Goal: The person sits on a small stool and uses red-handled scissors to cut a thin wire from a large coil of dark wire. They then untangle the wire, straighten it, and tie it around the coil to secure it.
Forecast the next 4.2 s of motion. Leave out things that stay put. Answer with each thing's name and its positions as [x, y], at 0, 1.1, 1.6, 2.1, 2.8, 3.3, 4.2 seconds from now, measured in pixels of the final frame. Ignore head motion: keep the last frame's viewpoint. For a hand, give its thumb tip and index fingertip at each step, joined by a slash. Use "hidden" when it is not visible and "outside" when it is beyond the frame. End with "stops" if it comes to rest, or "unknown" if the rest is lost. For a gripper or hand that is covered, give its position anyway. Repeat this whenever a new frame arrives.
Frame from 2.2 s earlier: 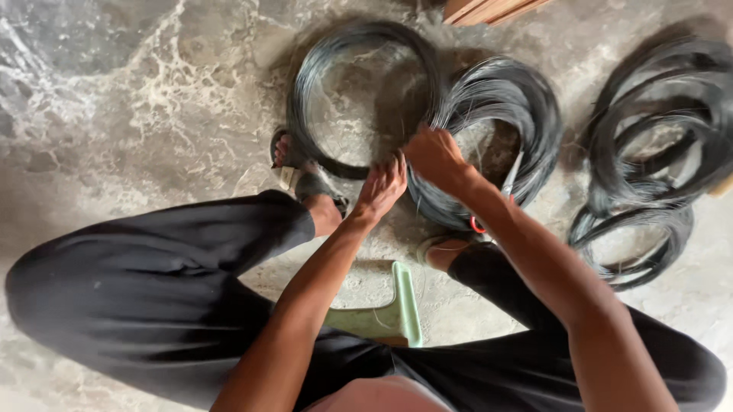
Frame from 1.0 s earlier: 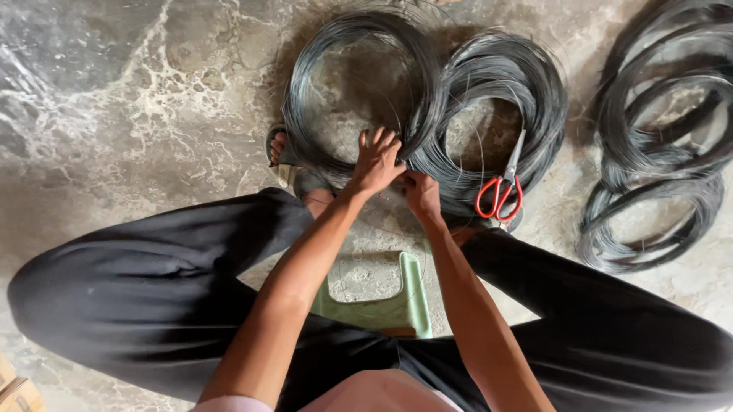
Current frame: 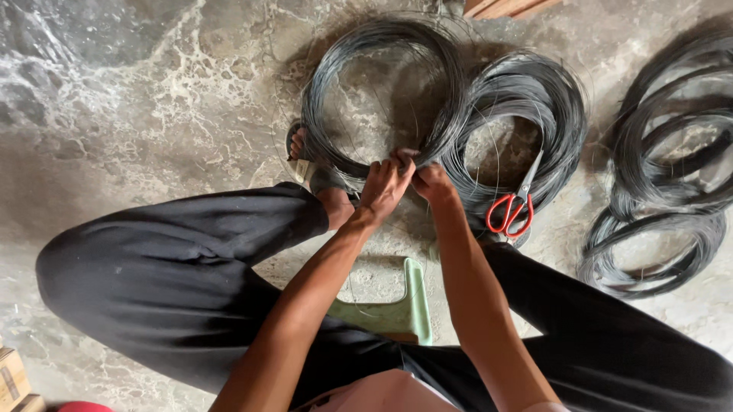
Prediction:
left hand: [407, 172]/[406, 161] [410, 172]/[402, 164] [405, 173]/[401, 169] [400, 177]/[395, 180] [405, 176]/[389, 165] [402, 173]/[396, 161] [346, 120]/[349, 77]
right hand: [400, 163]/[406, 172] [410, 153]/[415, 156] [406, 155]/[408, 155] [398, 157]/[404, 155] [403, 151]/[405, 148] [404, 157]/[411, 162] [410, 136]/[401, 132]

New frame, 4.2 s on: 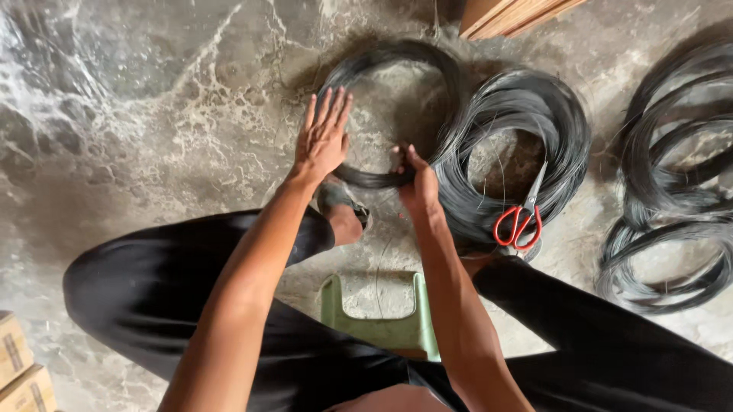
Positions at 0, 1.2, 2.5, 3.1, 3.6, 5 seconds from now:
loose coil of dark wire: [392, 112] [462, 153] [522, 254] [504, 268] [540, 266] [589, 310]
left hand: [348, 142]/[349, 103] [381, 110]/[372, 81] [520, 228]/[545, 153] [524, 195]/[618, 131] [536, 195]/[653, 202] [596, 216]/outside
right hand: [410, 154]/[402, 150] [483, 207]/[512, 217] [617, 293]/[617, 318] [586, 298]/[603, 322] [593, 296]/[700, 295] [676, 377]/[677, 322]

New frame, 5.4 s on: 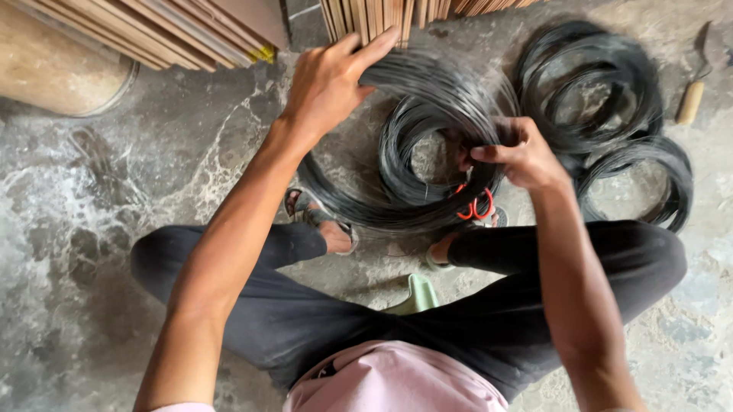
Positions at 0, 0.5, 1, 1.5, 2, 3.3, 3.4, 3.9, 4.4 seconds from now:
loose coil of dark wire: [401, 140] [409, 130] [467, 60] [550, 21] [518, 62] [508, 78] [542, 65] [636, 58] [677, 112]
left hand: [375, 90]/[395, 35] [384, 85]/[415, 35] [398, 76]/outside [337, 149]/[348, 142] [290, 113]/[349, 95] [401, 92]/[349, 92] [424, 103]/[339, 77] [545, 88]/[524, 6] [601, 84]/[585, 64]
right hand: [476, 162]/[469, 154] [491, 149]/[478, 92] [522, 92]/[556, 65] [731, 19]/[725, 29] [608, 124]/[612, 112] [563, 134]/[572, 136] [590, 127]/[602, 130] [689, 112]/[708, 111] outside

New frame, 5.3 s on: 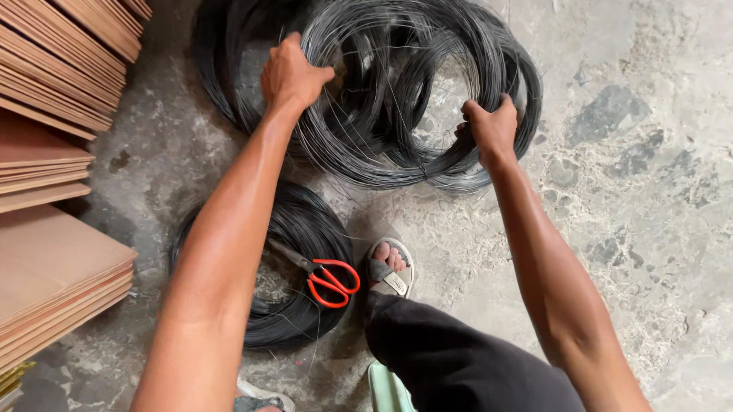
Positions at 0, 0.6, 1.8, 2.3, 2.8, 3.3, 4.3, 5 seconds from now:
red-handled scissors: [317, 274] [317, 274] [319, 269] [371, 232] [348, 242] [353, 233] stops
thin wire strands: hidden hidden hidden hidden hidden hidden [175, 403] [169, 342]
left hand: [331, 80]/[300, 46] [340, 61]/[305, 21] [314, 389]/[315, 370] [285, 402]/[280, 384] [278, 380]/[269, 361] [297, 376]/[284, 363] [166, 410]/[167, 410] [142, 348]/[161, 349]
right hand: [469, 112]/[482, 104] [454, 112]/[504, 107] [322, 302]/[332, 289] [363, 268]/[376, 258] [331, 271]/[356, 271] [316, 317]/[323, 318] outside [199, 324]/[198, 310]

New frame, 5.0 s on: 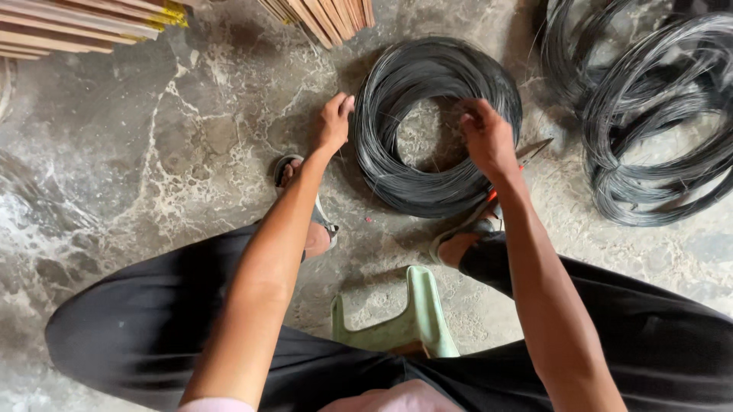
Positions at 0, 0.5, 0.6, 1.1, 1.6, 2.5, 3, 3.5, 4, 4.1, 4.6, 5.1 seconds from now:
thin wire strands: [395, 114] [391, 122] [389, 120] [400, 132] [411, 133] [370, 169] [362, 198] [367, 171] [434, 176] [442, 170] [455, 141] [450, 142]
left hand: [354, 99]/[357, 114] [354, 154]/[319, 152] [322, 159]/[311, 164] [356, 122]/[366, 123] [356, 114]/[363, 114] [275, 110]/[287, 109] [250, 124]/[281, 112] [294, 114]/[307, 121] [379, 179]/[397, 191] [376, 170]/[386, 172] [320, 121]/[319, 107] [298, 135]/[311, 144]
right hand: [461, 124]/[462, 114] [481, 124]/[481, 120] [482, 126]/[483, 123] [456, 145]/[453, 141] [500, 144]/[496, 135] [460, 249]/[451, 244] [389, 308]/[407, 277] [413, 251]/[406, 234] [459, 222]/[444, 223] [476, 211]/[483, 225] [501, 185]/[493, 180] [446, 197]/[442, 196]

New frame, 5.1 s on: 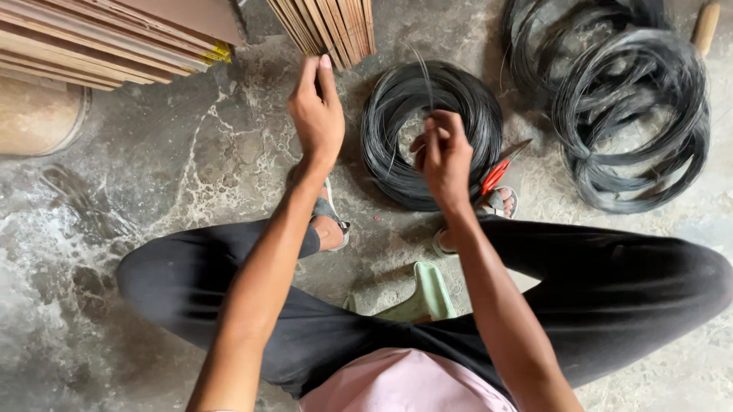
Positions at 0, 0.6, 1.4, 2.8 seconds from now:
thin wire strands: [427, 86] [412, 127] [403, 89] [372, 137]
left hand: [325, 71]/[333, 84] [257, 83]/[267, 70] [349, 127]/[333, 98] [369, 134]/[381, 116]
right hand: [428, 128]/[426, 130] [434, 185]/[435, 185] [407, 127]/[391, 113] [370, 156]/[367, 167]

